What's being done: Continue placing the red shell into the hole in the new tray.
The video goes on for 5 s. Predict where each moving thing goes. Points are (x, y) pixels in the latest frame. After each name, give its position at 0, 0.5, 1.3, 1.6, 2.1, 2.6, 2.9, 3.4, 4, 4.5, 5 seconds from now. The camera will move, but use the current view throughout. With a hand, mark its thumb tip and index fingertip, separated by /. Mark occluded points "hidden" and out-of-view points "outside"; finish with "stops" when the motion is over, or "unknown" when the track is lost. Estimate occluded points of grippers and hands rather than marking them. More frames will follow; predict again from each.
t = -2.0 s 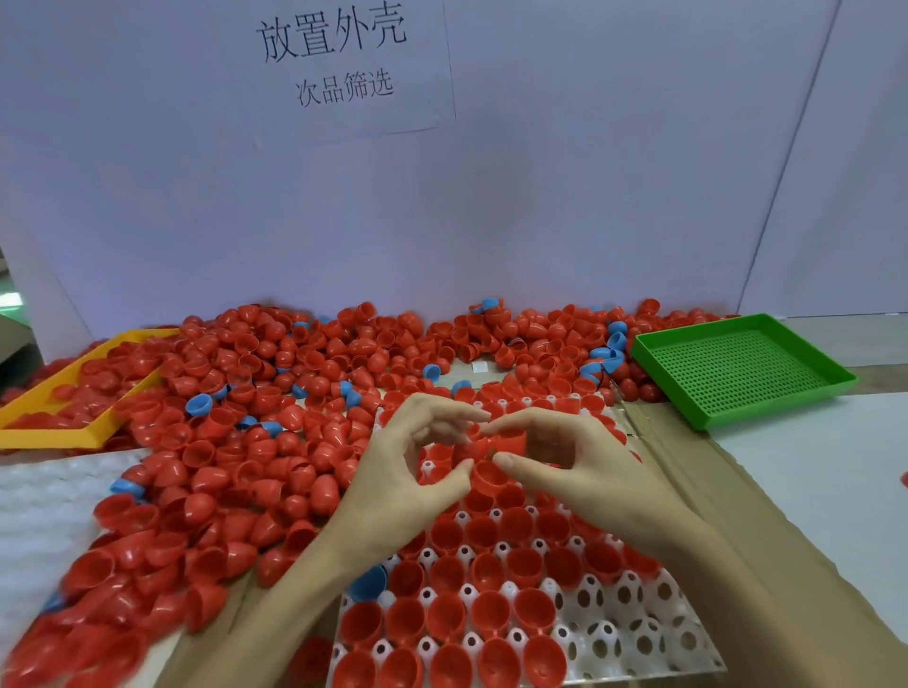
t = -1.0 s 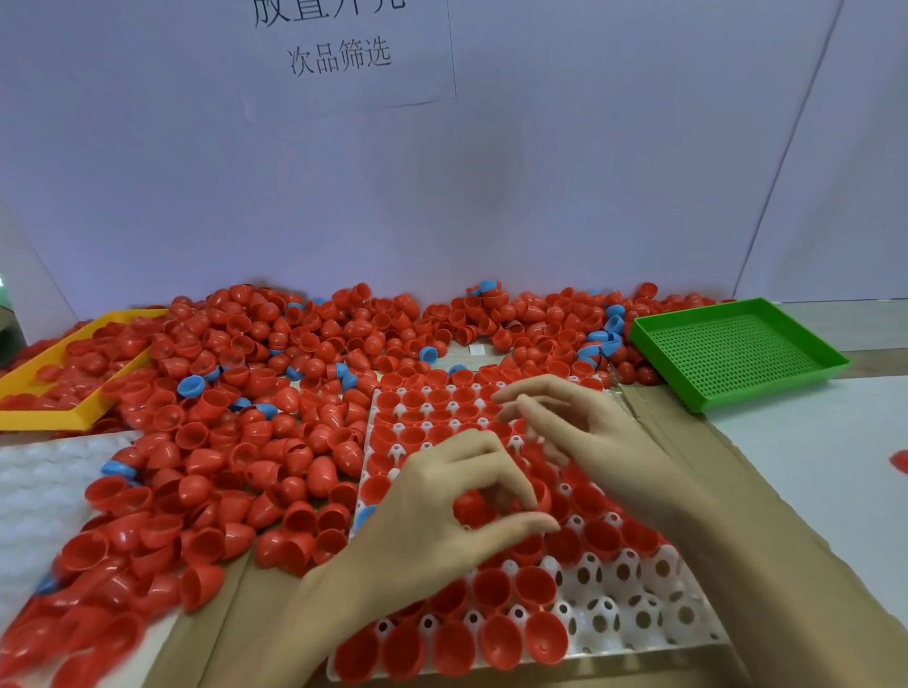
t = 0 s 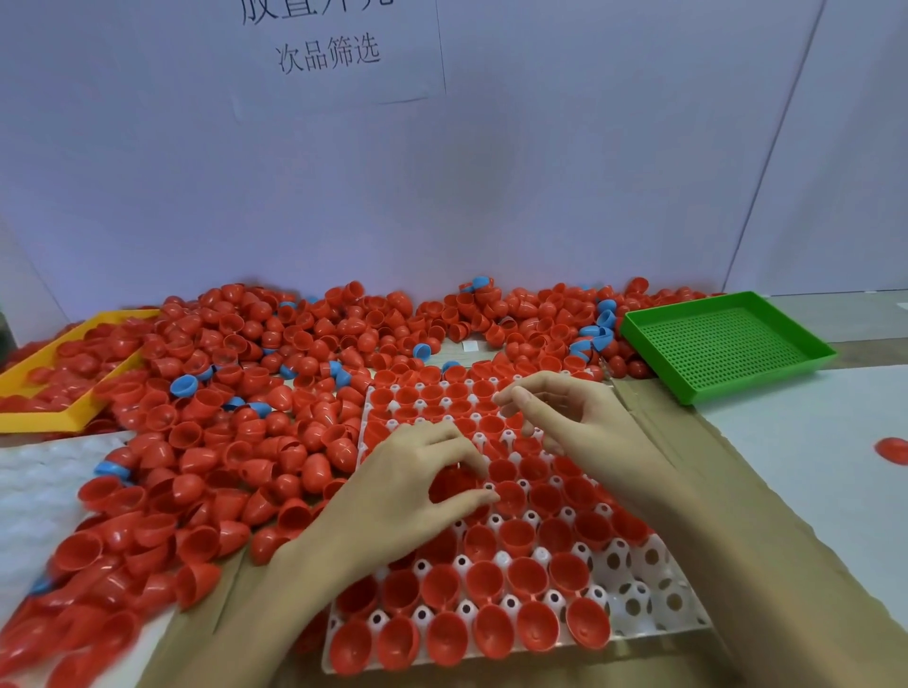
red plastic shell: hidden hidden (443, 431) (457, 433) (482, 436) (472, 422) (479, 432) (496, 464) (574, 578) (610, 569) (610, 569)
red plastic shell: hidden (479, 422) (478, 428) (487, 419) (505, 419) (505, 421) (501, 405) (494, 426) (626, 607) (629, 616) (629, 616)
left hand: (498, 494)/(489, 475) (470, 443)/(478, 386) (474, 442)/(467, 408) (471, 428)/(461, 401) (497, 453)/(484, 449) (490, 451)/(478, 399) (479, 432)/(480, 419) (495, 458)/(502, 443) (643, 585)/(631, 569) (496, 350)/(503, 349) (490, 334)/(496, 331)
right hand: (514, 391)/(496, 400) (499, 403)/(477, 382) (493, 431)/(474, 404) (497, 437)/(489, 398) (512, 394)/(482, 406) (504, 391)/(507, 437) (514, 384)/(515, 406) (493, 428)/(490, 440) (575, 366)/(567, 378) (583, 365)/(570, 377) (568, 372)/(559, 384)

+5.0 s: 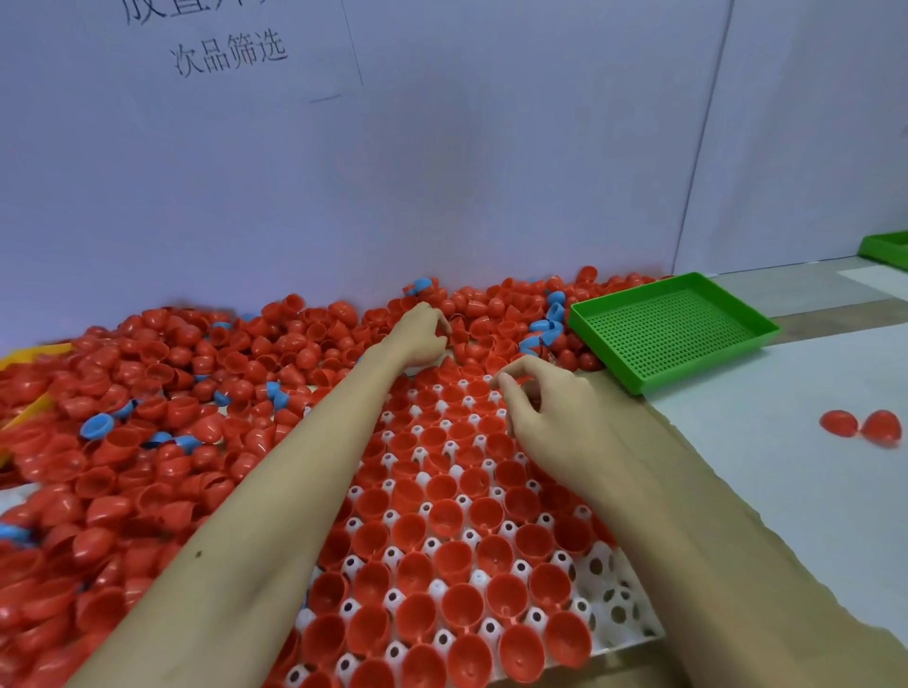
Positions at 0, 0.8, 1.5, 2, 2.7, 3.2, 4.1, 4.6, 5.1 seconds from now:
red plastic shell: hidden (390, 446) (373, 451) (363, 436) (392, 465) hidden hidden hidden (589, 575)
red plastic shell: hidden (419, 429) (411, 439) (396, 444) (404, 437) (404, 445) (581, 591) (618, 628) (613, 626)
left hand: (436, 338)/(443, 333) (406, 462)/(395, 410) (389, 472)/(365, 417) (376, 457)/(358, 412) (398, 471)/(394, 432) (396, 461)/(399, 424) (587, 565)/(592, 552) (627, 597)/(587, 580) (448, 358)/(441, 370)
right hand: (504, 374)/(495, 388) (426, 440)/(415, 407) (409, 461)/(396, 419) (405, 460)/(406, 445) (406, 434)/(409, 455) (403, 441)/(400, 448) (542, 318)/(508, 376) (535, 328)/(504, 386) (532, 331)/(498, 390)

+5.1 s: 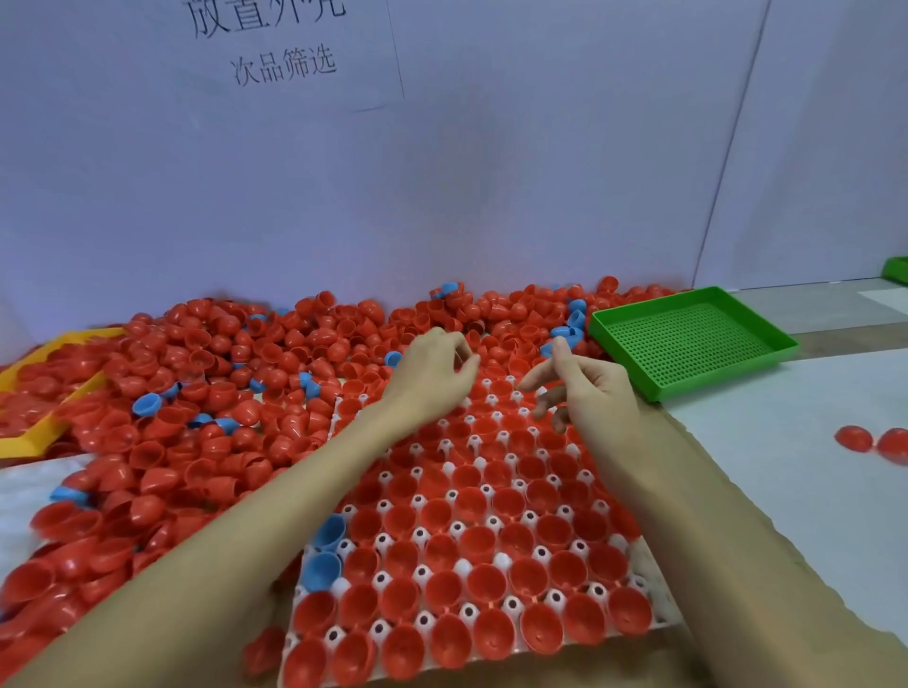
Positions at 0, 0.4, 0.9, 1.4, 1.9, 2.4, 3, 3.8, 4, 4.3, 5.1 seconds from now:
red plastic shell: hidden hidden hidden (424, 433) (431, 433) (432, 440) (425, 427) (520, 495) (540, 504) (570, 518) (653, 555)
red plastic shell: hidden hidden hidden (460, 429) (455, 423) (464, 425) (463, 417) (565, 508) (655, 579) (670, 599) (678, 601)
left hand: (474, 357)/(467, 368) (469, 336)/(454, 367) (459, 403)/(449, 399) (438, 448)/(421, 416) (433, 450)/(428, 411) (412, 419)/(416, 469) (415, 428)/(408, 419) (566, 500)/(563, 489) (662, 557)/(641, 533) (680, 582)/(653, 558) (336, 421)/(317, 442)
right hand: (559, 334)/(525, 387) (562, 329)/(525, 383) (493, 391)/(491, 352) (453, 454)/(440, 418) (454, 414)/(435, 400) (455, 422)/(436, 414) (451, 421)/(446, 416) (540, 355)/(510, 377) (542, 359)/(515, 383) (548, 363)/(522, 385) (575, 388)/(579, 389)

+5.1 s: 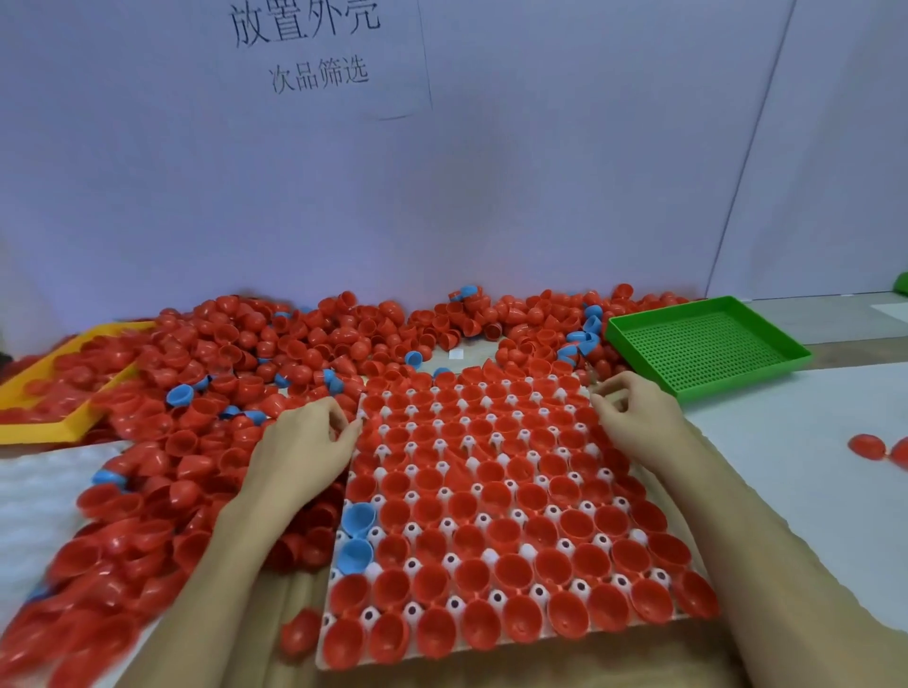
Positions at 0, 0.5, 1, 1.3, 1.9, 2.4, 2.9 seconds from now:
left hand: (362, 416)/(344, 436) (379, 406)/(366, 419) (462, 475)/(457, 474) (463, 479)/(458, 477) (341, 416)/(339, 436) (367, 412)/(351, 451) (359, 416)/(341, 444)
right hand: (593, 391)/(596, 392) (500, 457)/(476, 448) (520, 411)/(500, 408) (548, 383)/(536, 385) (579, 394)/(591, 387) (589, 394)/(599, 419) (591, 395)/(601, 427)

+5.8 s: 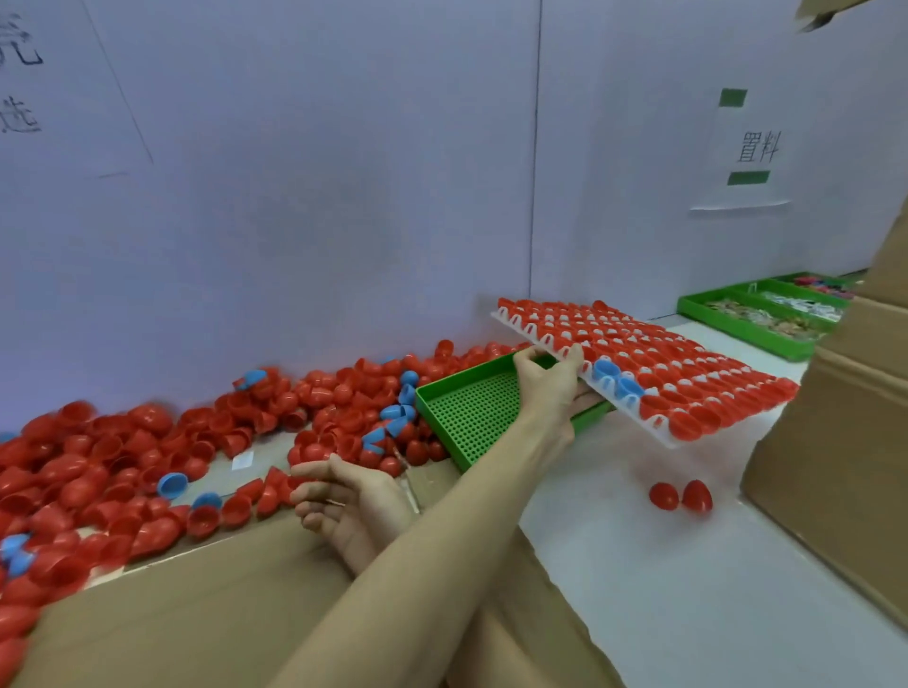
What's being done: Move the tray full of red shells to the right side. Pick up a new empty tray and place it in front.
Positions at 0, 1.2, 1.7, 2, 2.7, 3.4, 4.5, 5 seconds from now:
white tray filled with red shells: (645, 362) hidden hidden (516, 398) stops

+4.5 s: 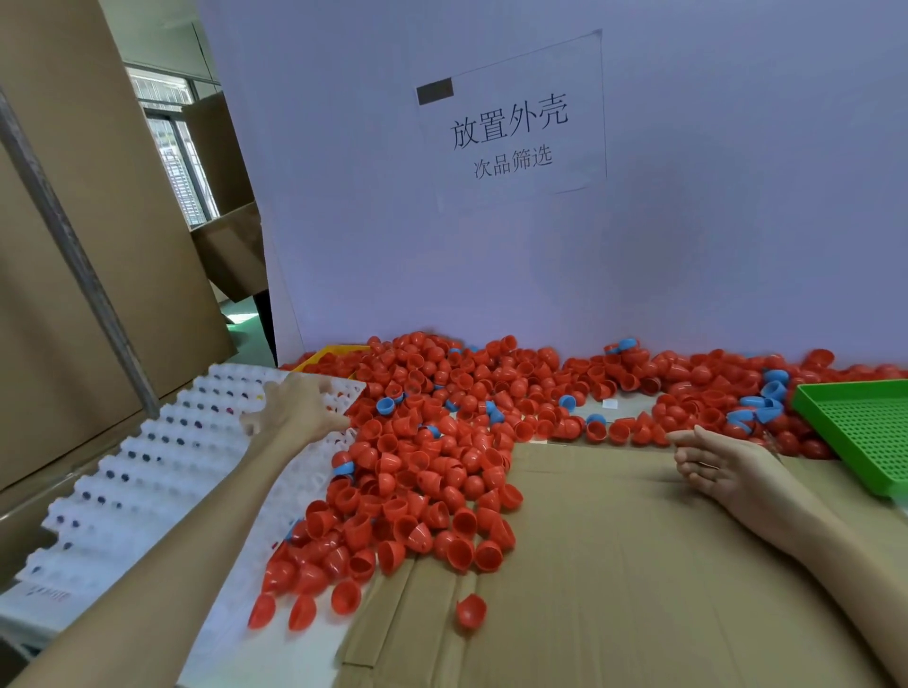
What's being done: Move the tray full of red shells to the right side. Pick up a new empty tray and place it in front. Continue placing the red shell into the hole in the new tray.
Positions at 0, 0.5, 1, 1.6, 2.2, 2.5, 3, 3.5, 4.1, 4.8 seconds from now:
empty white perforated tray: (199, 468) (388, 469) (663, 471) (668, 522) (716, 509) (717, 506) (677, 545) (664, 528) (664, 509) (657, 509)

